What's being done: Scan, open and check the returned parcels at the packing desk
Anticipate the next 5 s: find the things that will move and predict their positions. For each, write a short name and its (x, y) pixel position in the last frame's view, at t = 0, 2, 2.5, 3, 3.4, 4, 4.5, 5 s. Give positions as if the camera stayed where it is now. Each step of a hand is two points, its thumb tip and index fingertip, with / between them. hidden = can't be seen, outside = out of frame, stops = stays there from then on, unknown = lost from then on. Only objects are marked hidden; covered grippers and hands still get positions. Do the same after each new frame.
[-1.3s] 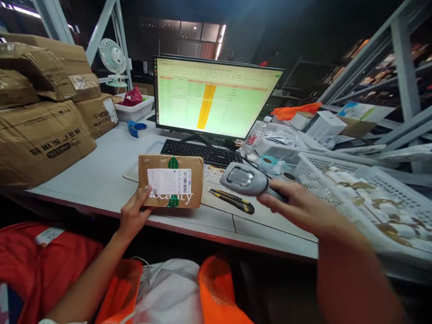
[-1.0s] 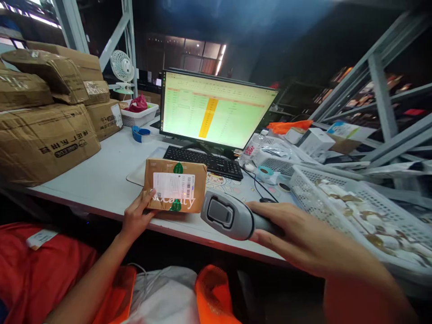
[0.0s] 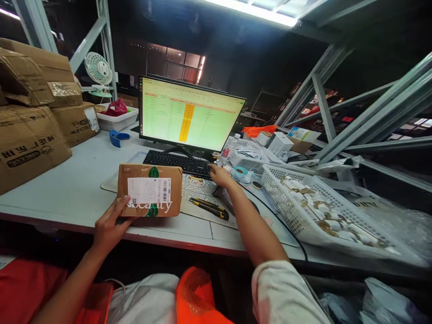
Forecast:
brown cardboard parcel with green tape: (150, 191) (147, 174) (148, 176) (151, 175) (143, 181) (151, 186) (152, 183) (151, 187)
yellow and black utility knife: (210, 208) hidden (180, 171) (189, 180) (196, 189) (189, 187) (189, 188) (154, 146)
left hand: (134, 213)/(129, 197) (137, 150)/(142, 154) (137, 153)/(140, 155) (135, 154)/(135, 154) (149, 191)/(146, 179) (155, 185)/(144, 167) (156, 183)/(145, 169) (153, 182)/(143, 173)

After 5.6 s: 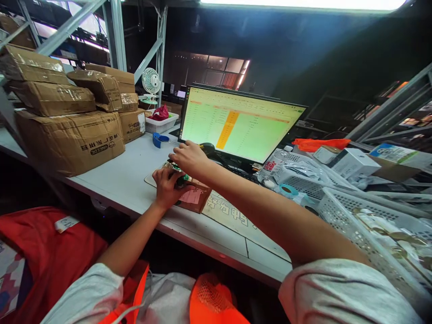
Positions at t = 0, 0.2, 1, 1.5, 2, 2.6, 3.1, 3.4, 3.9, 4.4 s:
yellow and black utility knife: (199, 149) (199, 150) (273, 192) (243, 224) stops
left hand: (192, 184)/(182, 175) (191, 183)/(181, 174) (192, 184)/(184, 175) (193, 181)/(184, 177) (185, 170)/(182, 177) (190, 166)/(188, 171) (206, 167)/(193, 178) (202, 164)/(191, 174) (201, 164)/(190, 174) (213, 182)/(197, 190)
right hand: (174, 160)/(174, 160) (173, 162)/(174, 163) (247, 193)/(238, 193) (217, 175)/(212, 170) (188, 161)/(193, 165) (189, 175)/(193, 180) (201, 163)/(203, 169) (197, 164)/(199, 173) stops

